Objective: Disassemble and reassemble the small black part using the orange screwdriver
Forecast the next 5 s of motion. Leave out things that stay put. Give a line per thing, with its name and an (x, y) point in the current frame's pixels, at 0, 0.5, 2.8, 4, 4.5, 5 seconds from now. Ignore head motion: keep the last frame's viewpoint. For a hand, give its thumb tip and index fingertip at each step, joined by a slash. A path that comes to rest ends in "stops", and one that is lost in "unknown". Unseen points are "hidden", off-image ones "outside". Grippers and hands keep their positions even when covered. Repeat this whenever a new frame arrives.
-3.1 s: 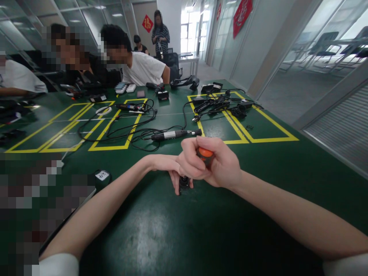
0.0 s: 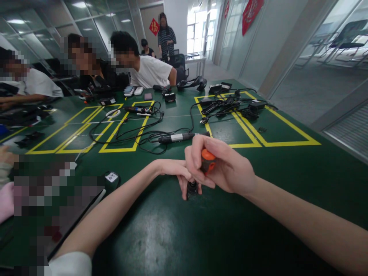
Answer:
orange and grey screwdriver: (208, 160) (210, 163) (211, 163) stops
right hand: (202, 139)/(200, 165) (198, 140)/(203, 172) (204, 148)/(203, 162) (204, 144)/(210, 177) (201, 148)/(209, 179) (203, 143)/(210, 179)

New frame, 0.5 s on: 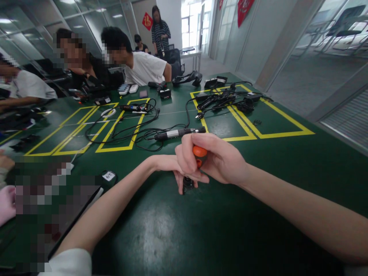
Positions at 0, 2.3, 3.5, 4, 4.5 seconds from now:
right hand: (187, 134)/(194, 165) (193, 142)/(193, 155) (193, 137)/(201, 169) (190, 141)/(199, 172) (192, 136)/(200, 172)

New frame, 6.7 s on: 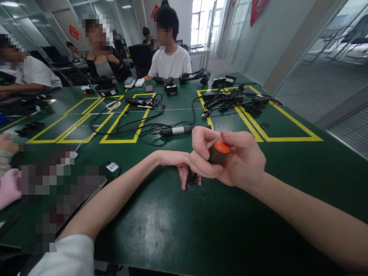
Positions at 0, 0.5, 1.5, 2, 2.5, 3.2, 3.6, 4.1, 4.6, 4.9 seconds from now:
orange and grey screwdriver: (219, 153) (210, 154) (216, 137) (213, 138) (209, 137) (203, 141) (202, 142) (205, 142) (205, 141) (202, 140)
small black motor assembly with shaft: (192, 178) (193, 178) (194, 173) (196, 171) (196, 170) (193, 171) stops
left hand: (198, 172)/(199, 181) (199, 177)/(200, 183) (193, 184)/(205, 181) (195, 185)/(209, 178) (198, 185)/(206, 179) (198, 180)/(197, 178) (197, 181)/(195, 180) (197, 179)/(201, 176) stops
right hand: (215, 128)/(212, 159) (211, 135)/(204, 148) (193, 136)/(196, 139) (197, 154)/(203, 146) (197, 158)/(201, 149) (191, 163)/(198, 158) (192, 164)/(196, 159) (194, 164)/(199, 159) (192, 160)/(200, 156) (197, 160)/(200, 156)

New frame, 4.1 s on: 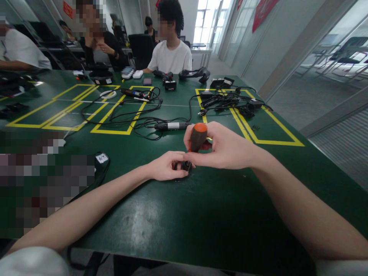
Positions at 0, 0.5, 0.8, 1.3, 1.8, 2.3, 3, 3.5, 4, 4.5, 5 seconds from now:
orange and grey screwdriver: (198, 137) (199, 136) (196, 135) (201, 128) (210, 128) (205, 130) (213, 129) (212, 135) (212, 131) stops
right hand: (186, 158)/(192, 154) (184, 153)/(193, 151) (189, 155)/(193, 150) (190, 146)/(191, 138) (186, 139)/(202, 120) (196, 144)/(198, 136) (209, 113)/(213, 134) (212, 107)/(210, 136) (214, 115)/(212, 125) (210, 116)/(208, 133) (213, 111)/(208, 136)

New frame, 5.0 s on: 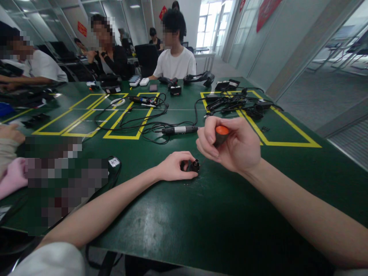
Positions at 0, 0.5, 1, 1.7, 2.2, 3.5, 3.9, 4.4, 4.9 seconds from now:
orange and grey screwdriver: (220, 136) (216, 136) (213, 137) (214, 137) (215, 137) (241, 122) (213, 155) (226, 162) (226, 162)
left hand: (199, 175)/(196, 168) (198, 176)/(196, 169) (198, 176)/(198, 168) (198, 176)/(197, 167) (198, 176)/(197, 168) (200, 174)/(189, 172) (195, 156)/(187, 165) (186, 157)/(185, 167) (190, 163)/(181, 172)
right hand: (219, 116)/(216, 140) (224, 120)/(213, 135) (219, 124)/(212, 132) (222, 118)/(212, 136) (221, 122)/(211, 134) (257, 92)/(233, 129) (205, 158)/(204, 156) (201, 168)/(198, 157) (193, 175)/(190, 171)

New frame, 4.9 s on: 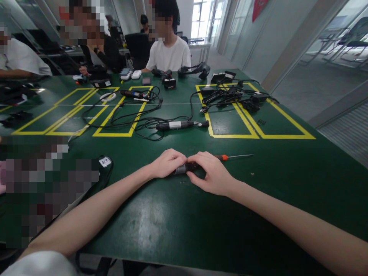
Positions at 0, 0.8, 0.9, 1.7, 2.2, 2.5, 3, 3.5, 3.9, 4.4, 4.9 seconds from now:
small black motor assembly with shaft: (182, 169) (183, 169) (183, 169) (183, 162) (179, 160) (178, 157) (176, 156) (170, 151) (171, 140) (181, 140) (188, 150)
black plastic housing cover: (190, 167) (191, 168) (191, 168) (194, 167) (190, 168) (184, 172) (188, 166) (187, 167) (185, 171) stops
left hand: (186, 160)/(177, 169) (187, 159)/(176, 167) (188, 160)/(174, 166) (193, 164)/(187, 166) (192, 161)/(188, 166) (193, 161)/(187, 162) (183, 145)/(180, 152) (180, 148)/(176, 153) (169, 132)/(171, 133) (179, 146)/(187, 140) (192, 161)/(196, 149)
right hand: (189, 172)/(186, 168) (188, 173)/(187, 169) (189, 173)/(186, 169) (193, 171)/(188, 166) (191, 173)/(187, 166) (190, 171)/(187, 167) (194, 162)/(189, 161) (187, 172)/(184, 166) (193, 164)/(189, 161) (219, 156)/(209, 152) (191, 157)/(189, 151)

